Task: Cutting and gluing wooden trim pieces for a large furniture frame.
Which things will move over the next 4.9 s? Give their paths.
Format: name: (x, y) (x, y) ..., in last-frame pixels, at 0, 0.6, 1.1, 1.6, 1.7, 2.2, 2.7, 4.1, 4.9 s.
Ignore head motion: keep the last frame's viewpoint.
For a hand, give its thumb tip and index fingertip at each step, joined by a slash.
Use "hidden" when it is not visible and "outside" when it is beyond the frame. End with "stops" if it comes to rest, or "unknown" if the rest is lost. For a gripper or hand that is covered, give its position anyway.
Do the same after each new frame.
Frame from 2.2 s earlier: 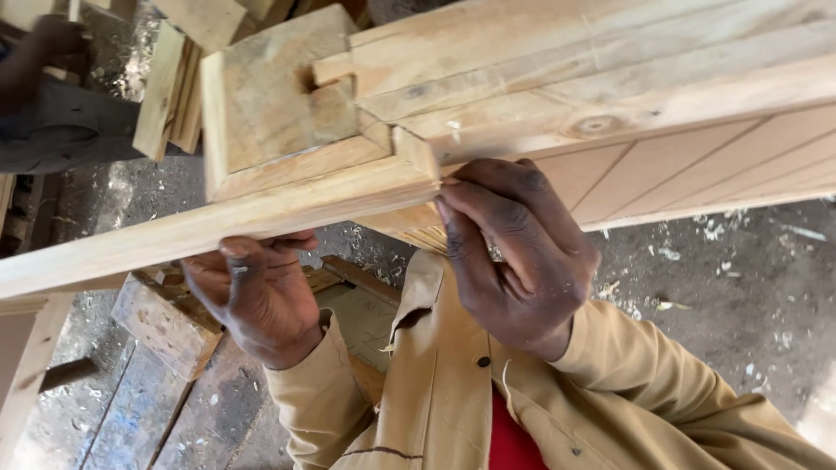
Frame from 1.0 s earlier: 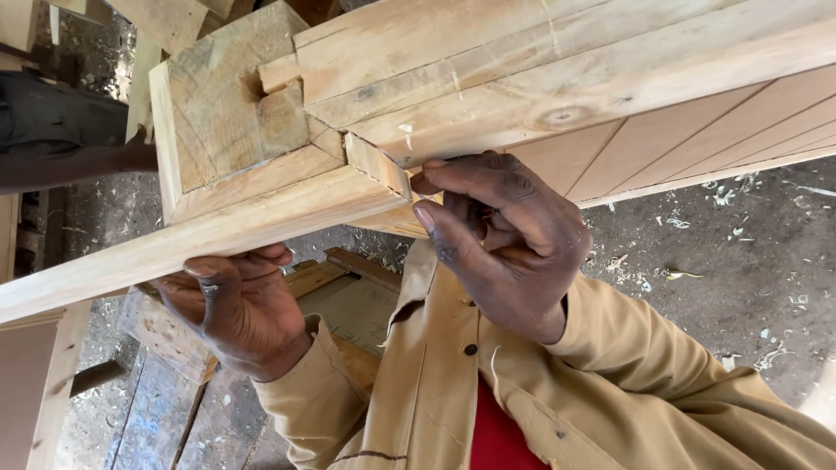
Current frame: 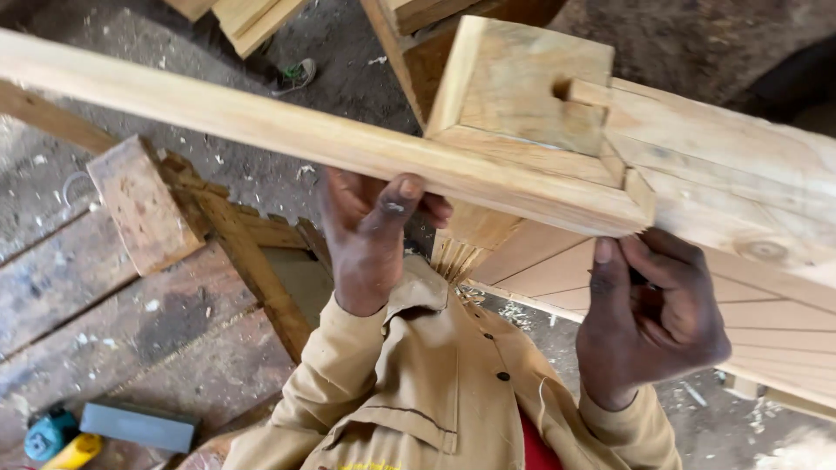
long pale wooden trim strip: (320, 137) (314, 136) (291, 140) (323, 153) (320, 153) (284, 152) (291, 150) outside outside
red and black pencil: hidden (615, 272) outside (587, 144) (515, 86) (426, 122) (441, 135) hidden hidden
left hand: (408, 177)/(403, 163) (408, 174)/(394, 148) (396, 187)/(385, 156) (387, 192)/(391, 156) (391, 188)/(390, 158) (380, 195)/(405, 176) (385, 194)/(406, 177) outside outside
right hand: (608, 242)/(622, 250) (614, 243)/(627, 248) outside unknown

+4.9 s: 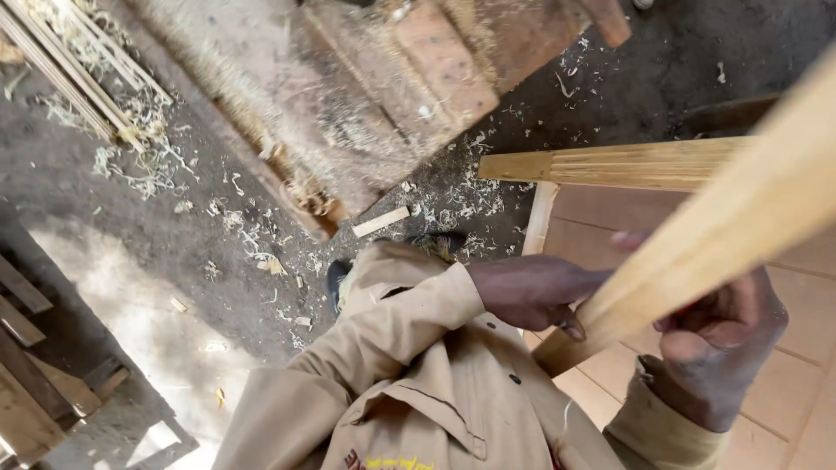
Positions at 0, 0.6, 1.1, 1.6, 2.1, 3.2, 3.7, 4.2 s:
long pale wooden trim strip: (712, 235) (321, 437) (66, 379) (116, 159) (32, 29) outside outside outside
red and black pencil: hidden hidden (181, 410) (190, 227) hidden hidden hidden hidden
left hand: (582, 342)/(634, 288) (304, 385)/(291, 337) (81, 355)/(82, 327) (85, 236)/(47, 192) (2, 81)/outside outside outside unknown
right hand: (687, 327)/(692, 247) (360, 441)/(383, 436) (142, 358)/(188, 353) (180, 149)/(212, 158) (161, 187)/(168, 185) (173, 13)/outside outside outside

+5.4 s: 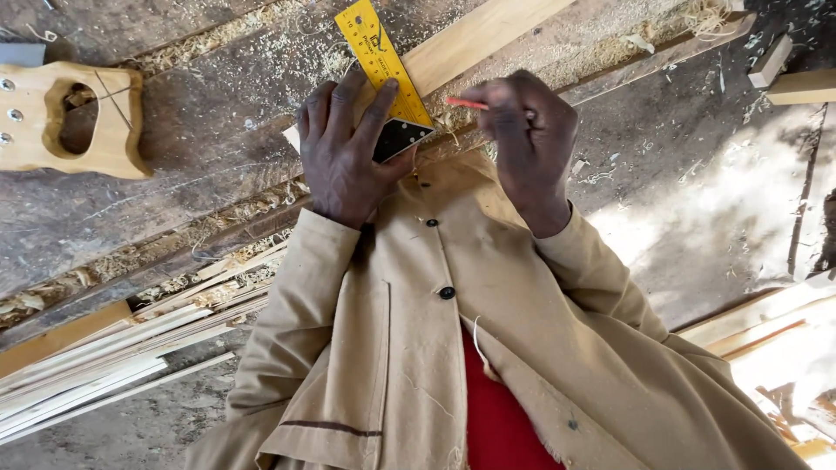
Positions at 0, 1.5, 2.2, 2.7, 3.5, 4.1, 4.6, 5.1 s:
long pale wooden trim strip: (470, 39) (459, 50) (456, 48) (418, 65) (487, 48) (486, 44) (479, 51) (475, 52)
red and black pencil: (481, 107) (440, 96) (423, 100) (455, 121) (468, 101) (474, 78) (437, 92) (422, 106)
try square with yellow blade and black stock: (389, 85) (401, 99) (391, 95) (387, 130) (426, 91) (407, 85) stops
left hand: (409, 148)/(390, 82) (403, 149)/(390, 96) (404, 147)/(390, 92) (413, 139)/(379, 110) (391, 106)/(374, 72) (396, 121)/(392, 100) (394, 121)/(391, 100) (388, 122)/(387, 106)
right hand: (520, 91)/(485, 115) (464, 104)/(437, 83) (453, 116)/(432, 82) (445, 166)/(443, 123) (446, 139)/(458, 91) (484, 104)/(477, 84) (459, 107)/(456, 90) (463, 90)/(454, 91)

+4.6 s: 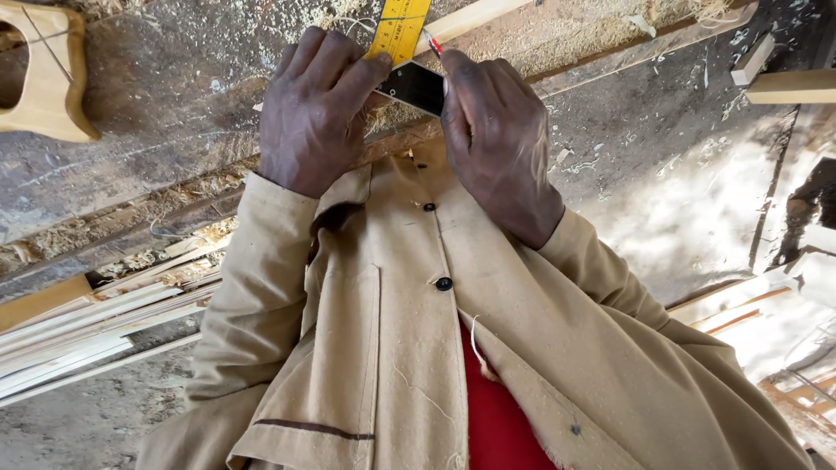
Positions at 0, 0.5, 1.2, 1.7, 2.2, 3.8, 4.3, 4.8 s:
long pale wooden trim strip: (477, 17) (473, 18) outside outside outside hidden hidden hidden
red and black pencil: (436, 48) (418, 64) outside outside hidden hidden hidden hidden
try square with yellow blade and black stock: (396, 50) (392, 50) outside outside outside hidden hidden hidden
hand saw with wooden handle: (21, 65) (21, 65) (21, 65) (21, 65) outside (340, 283) (349, 275) (345, 289)
left hand: (381, 91)/(378, 66) (374, 92)/(374, 73) (355, 83)/(358, 43) (372, 82)/(374, 69) (361, 83)/(358, 58) (264, 100)/(271, 79) unknown
right hand: (453, 78)/(451, 58) (458, 59)/(448, 59) outside outside (71, 204)/outside outside/(298, 422) (307, 459)/(312, 420) (293, 466)/(292, 437)

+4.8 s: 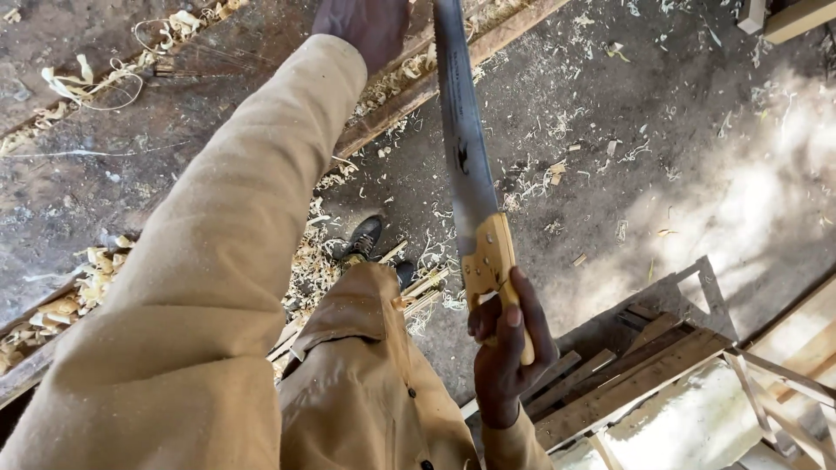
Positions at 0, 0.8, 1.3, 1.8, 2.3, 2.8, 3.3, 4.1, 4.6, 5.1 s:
long pale wooden trim strip: hidden hidden hidden hidden (417, 2) outside outside outside outside outside
hand saw with wooden handle: (479, 222) (463, 35) (475, 207) (461, 136) (457, 99) (444, 7) outside (471, 226) (464, 163) (462, 109)
left hand: (385, 12)/(381, 20) (389, 16)/outside (386, 34)/(387, 22) (389, 23)/(389, 1) (399, 37)/outside (387, 17)/outside (383, 3)/outside (389, 19)/outside (391, 13)/outside (396, 30)/outside
right hand: (519, 302)/(508, 268) (504, 128)/(505, 86) (502, 300)/(495, 269) (490, 247)/(493, 213) (485, 207)/(485, 175) (467, 90)/(471, 53) (462, 81)/(468, 39) (489, 312)/(495, 281) (469, 244)/(473, 218) (478, 217)/(479, 184)

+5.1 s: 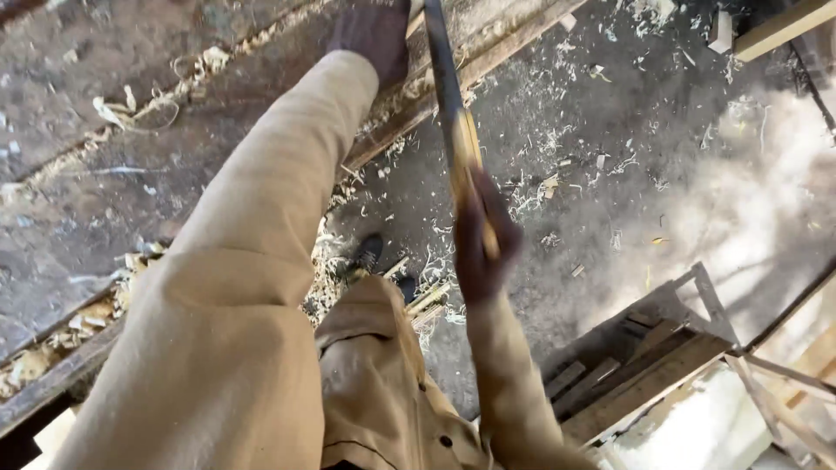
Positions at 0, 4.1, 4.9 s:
hand saw with wooden handle: (457, 120) (440, 143) (430, 149)
left hand: (395, 61)/(401, 25) (384, 50)/(384, 43) (370, 49)/(369, 18)
right hand: (476, 212)/(475, 183) (456, 189)/(452, 169) (449, 220)/(449, 194)

